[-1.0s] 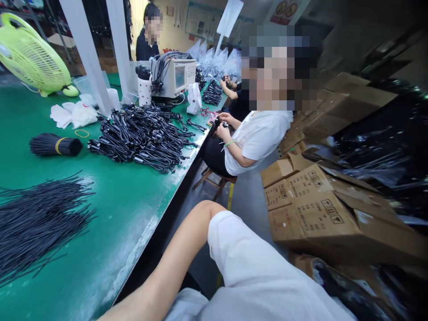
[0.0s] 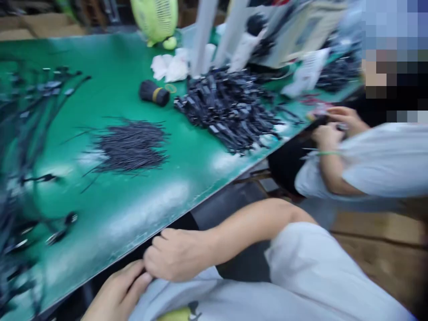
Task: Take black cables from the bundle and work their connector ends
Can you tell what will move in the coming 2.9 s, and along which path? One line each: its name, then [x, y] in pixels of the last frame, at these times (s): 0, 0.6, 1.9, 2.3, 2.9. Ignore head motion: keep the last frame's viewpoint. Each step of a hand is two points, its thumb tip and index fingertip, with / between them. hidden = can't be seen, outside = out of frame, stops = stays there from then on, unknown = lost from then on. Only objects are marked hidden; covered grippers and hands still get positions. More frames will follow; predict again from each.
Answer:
black cable with connectors: hidden [122, 238] [125, 217] [138, 228] [97, 232]
left hand: [155, 279]/[152, 283] [123, 240]/[132, 249] unknown
right hand: [148, 270]/[155, 259] [158, 164]/[155, 160] [127, 242]/[124, 243] [116, 283]/[118, 267] [99, 239]/[107, 246]

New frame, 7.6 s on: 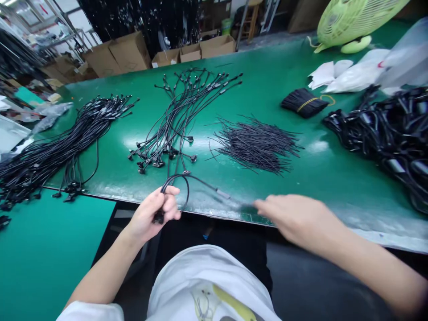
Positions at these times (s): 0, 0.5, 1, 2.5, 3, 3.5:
black cable with connectors: [182, 181] [210, 203] [217, 204] [263, 218] [255, 233] [225, 240]
left hand: [166, 192]/[179, 192] [208, 207]/[211, 224] [205, 199]/[211, 219] unknown
right hand: [262, 213]/[255, 216] [223, 194]/[219, 192] [236, 185]/[233, 200] [259, 208]/[241, 204] [246, 232]/[235, 227] [229, 240]/[234, 237]

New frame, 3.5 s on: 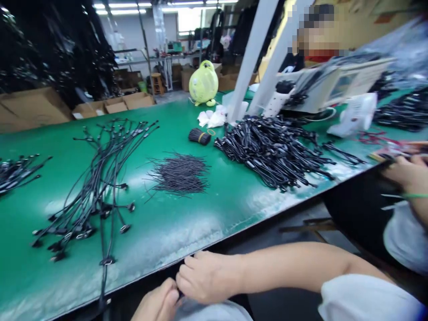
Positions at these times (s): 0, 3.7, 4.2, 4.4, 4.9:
black cable with connectors: [179, 291] [159, 218] [160, 224] [163, 226] [172, 232]
right hand: [181, 289]/[187, 279] [156, 225]/[157, 228] [164, 236]/[162, 239] [166, 244]/[159, 253] [172, 234]/[172, 233]

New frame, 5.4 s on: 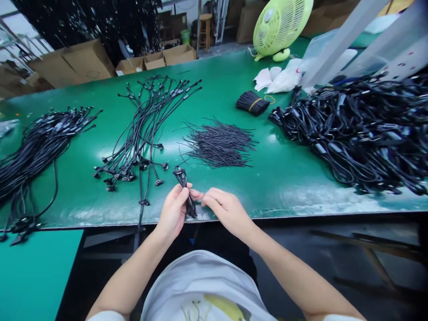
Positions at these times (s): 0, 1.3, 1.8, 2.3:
black cable with connectors: [186, 193] [223, 185] outside hidden
black twist tie: [197, 197] [221, 190] hidden hidden
left hand: [192, 187]/[193, 186] [224, 198]/[226, 196] unknown
right hand: [203, 195]/[203, 204] [221, 186]/[210, 193] outside [339, 120]/[342, 98]

